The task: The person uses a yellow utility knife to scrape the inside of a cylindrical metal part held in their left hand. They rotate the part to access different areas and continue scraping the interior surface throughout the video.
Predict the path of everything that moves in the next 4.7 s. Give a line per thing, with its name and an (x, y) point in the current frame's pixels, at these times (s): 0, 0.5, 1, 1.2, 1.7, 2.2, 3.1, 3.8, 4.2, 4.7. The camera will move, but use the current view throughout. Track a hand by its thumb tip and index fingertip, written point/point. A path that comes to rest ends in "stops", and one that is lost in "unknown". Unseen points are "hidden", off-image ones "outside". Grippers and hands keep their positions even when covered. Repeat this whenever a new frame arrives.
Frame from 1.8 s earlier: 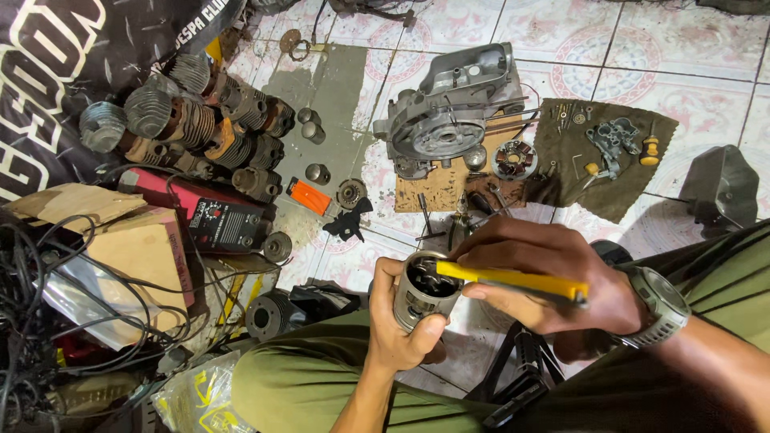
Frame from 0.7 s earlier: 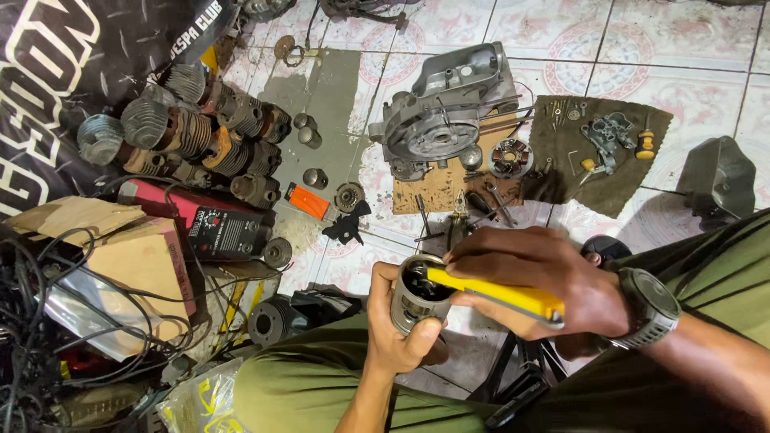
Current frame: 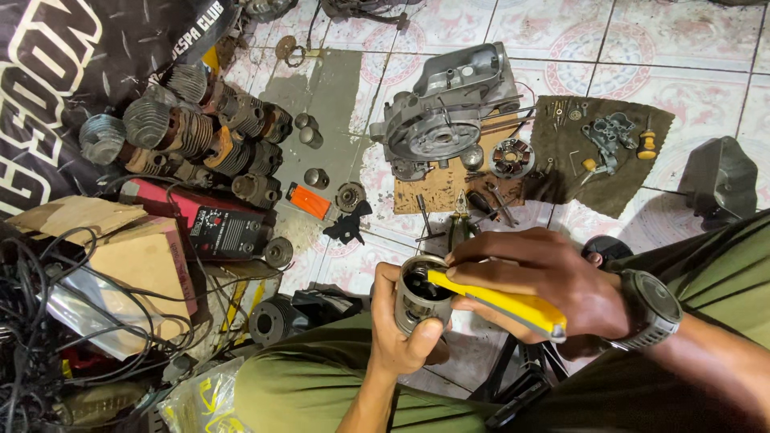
yellow utility knife: (498, 302) (499, 296) (500, 292) (506, 288) (502, 293) (501, 289) (501, 296) (504, 289) (501, 293) (500, 295)

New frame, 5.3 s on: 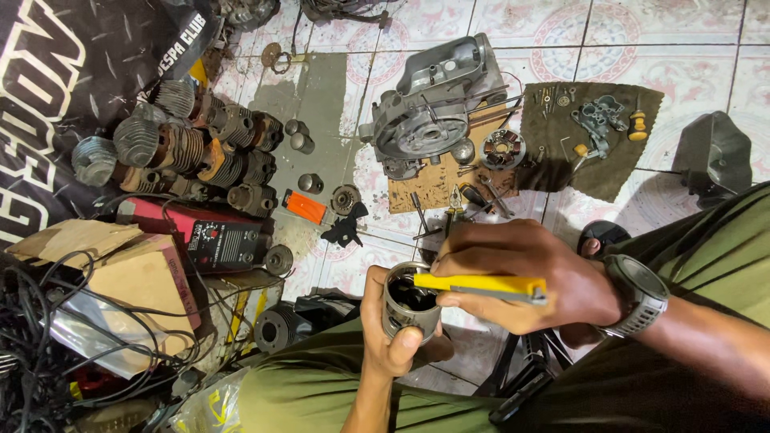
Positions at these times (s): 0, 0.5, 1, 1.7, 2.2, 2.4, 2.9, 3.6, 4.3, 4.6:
cylindrical metal piston: (411, 301) (410, 300) (408, 301) (410, 303) (412, 303) (412, 304) (412, 302) (386, 303) stops
yellow utility knife: (480, 286) (481, 284) (482, 285) (485, 290) (485, 289) (486, 291) (496, 280) (485, 253) stops
left hand: (416, 332)/(405, 292) (417, 332)/(405, 291) (414, 333)/(403, 292) (418, 334)/(399, 287) (419, 333)/(401, 285) (418, 334)/(401, 287) (418, 334)/(405, 291) (382, 335)/(383, 290) (374, 343)/(380, 288) (376, 345)/(384, 287)
right hand: (444, 304)/(437, 279) (449, 307)/(436, 276) (449, 301)/(438, 275) (449, 309)/(440, 277) (454, 310)/(439, 280) (452, 310)/(440, 282) (452, 301)/(456, 274) (450, 287)/(434, 260) (452, 294)/(436, 266) (457, 295)/(441, 271)

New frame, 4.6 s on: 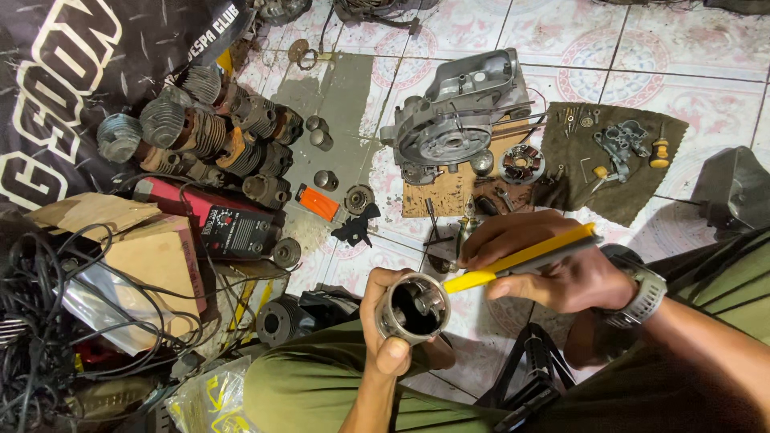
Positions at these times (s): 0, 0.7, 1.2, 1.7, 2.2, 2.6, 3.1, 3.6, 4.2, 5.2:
cylindrical metal piston: (413, 308) (414, 314) (415, 315) (412, 312) (417, 318) (420, 310) (429, 307) (426, 304) stops
yellow utility knife: (521, 260) (521, 256) (522, 255) (522, 264) (556, 244) (525, 309) (521, 306) (518, 302) (520, 305) (519, 314)
left hand: (402, 343)/(408, 287) (401, 349)/(407, 288) (399, 349)/(409, 290) (397, 344)/(409, 290) (405, 353)/(413, 285) (413, 344)/(418, 283) (427, 339)/(428, 282) (422, 334)/(423, 280) stops
right hand: (490, 300)/(473, 275) (492, 295)/(475, 269) (495, 297)/(476, 271) (491, 305)/(473, 277) (519, 280)/(495, 262) (476, 322)/(475, 289) (481, 318)/(470, 288) (483, 317)/(474, 287) (489, 318)/(472, 291) (483, 314)/(472, 284)

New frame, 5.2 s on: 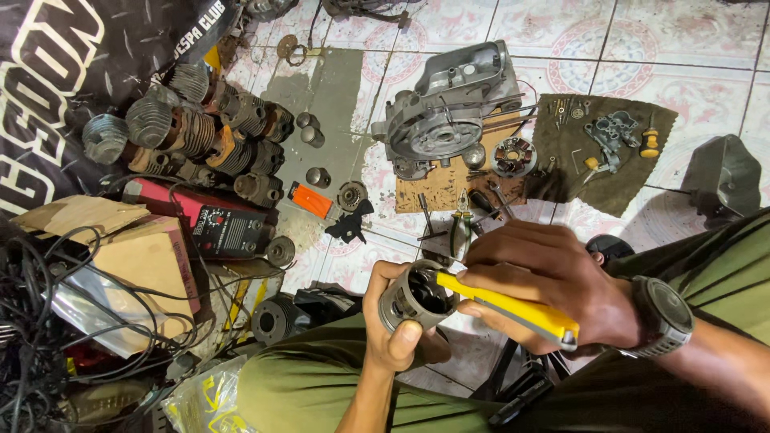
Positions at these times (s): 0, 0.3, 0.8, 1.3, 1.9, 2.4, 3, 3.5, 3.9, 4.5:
yellow utility knife: (508, 308) (504, 319) (503, 330) (500, 335) (503, 337) (499, 345) (508, 347) (510, 327) (503, 327) (506, 333)
left hand: (416, 327)/(413, 279) (419, 329)/(412, 282) (422, 327)/(407, 284) (427, 329)/(407, 287) (421, 331)/(408, 291) (427, 339)/(412, 288) stops
right hand: (472, 309)/(460, 279) (464, 318)/(458, 285) (460, 325)/(459, 291) (463, 330)/(457, 295) (463, 331)/(458, 300) (453, 341)/(451, 303) (455, 337)/(458, 305) (463, 322)/(463, 288) (460, 325)/(457, 290) (459, 327)/(458, 296)

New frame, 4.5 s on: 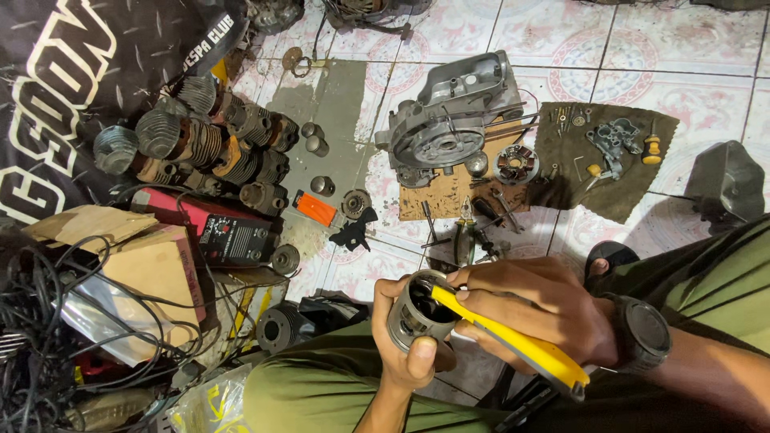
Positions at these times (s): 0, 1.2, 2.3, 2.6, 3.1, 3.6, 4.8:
cylindrical metal piston: (422, 310) (423, 316) (419, 316) (423, 314) (422, 317) (423, 318) (415, 294)
yellow utility knife: (509, 338) (507, 365) (503, 367) (502, 367) (503, 371) (506, 370) (548, 228)
left hand: (426, 343)/(413, 296) (424, 351)/(412, 300) (422, 349)/(412, 298) (424, 348)/(410, 297) (424, 351)/(411, 299) (428, 354)/(410, 302) (418, 329)/(405, 267)
right hand: (463, 333)/(462, 302) (478, 344)/(461, 318) (475, 351)/(461, 322) (466, 348)/(459, 321) (470, 352)/(461, 324) (478, 349)/(463, 322) (505, 268)/(496, 229)

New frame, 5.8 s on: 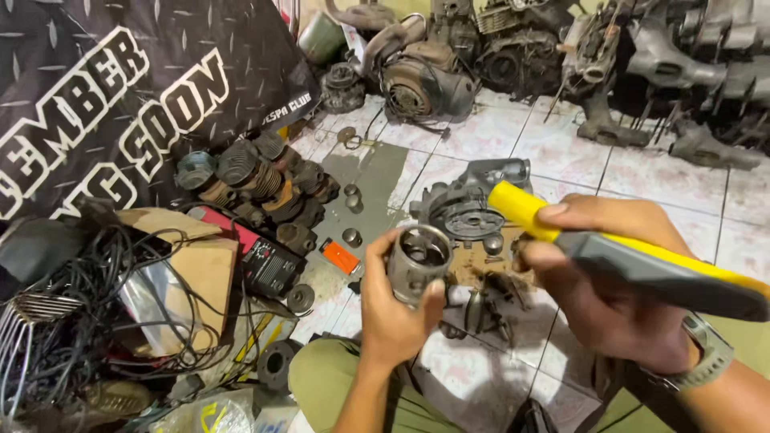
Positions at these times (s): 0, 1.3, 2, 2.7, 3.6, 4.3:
cylindrical metal piston: (419, 265) (433, 238) (423, 244) (416, 228) (401, 232) (404, 242)
yellow utility knife: (620, 255) (555, 208) (555, 213) (541, 208) (524, 209) (515, 226)
left hand: (444, 286)/(403, 235) (447, 253)/(424, 225) (421, 260)/(435, 225) (410, 237)/(421, 215) (424, 248)/(377, 220) (424, 259)/(377, 231)
right hand: (540, 256)/(558, 214) (534, 207)/(553, 183) (517, 214)/(523, 189) (513, 198)/(491, 190) (488, 199)/(479, 192) (466, 219)/(467, 203)

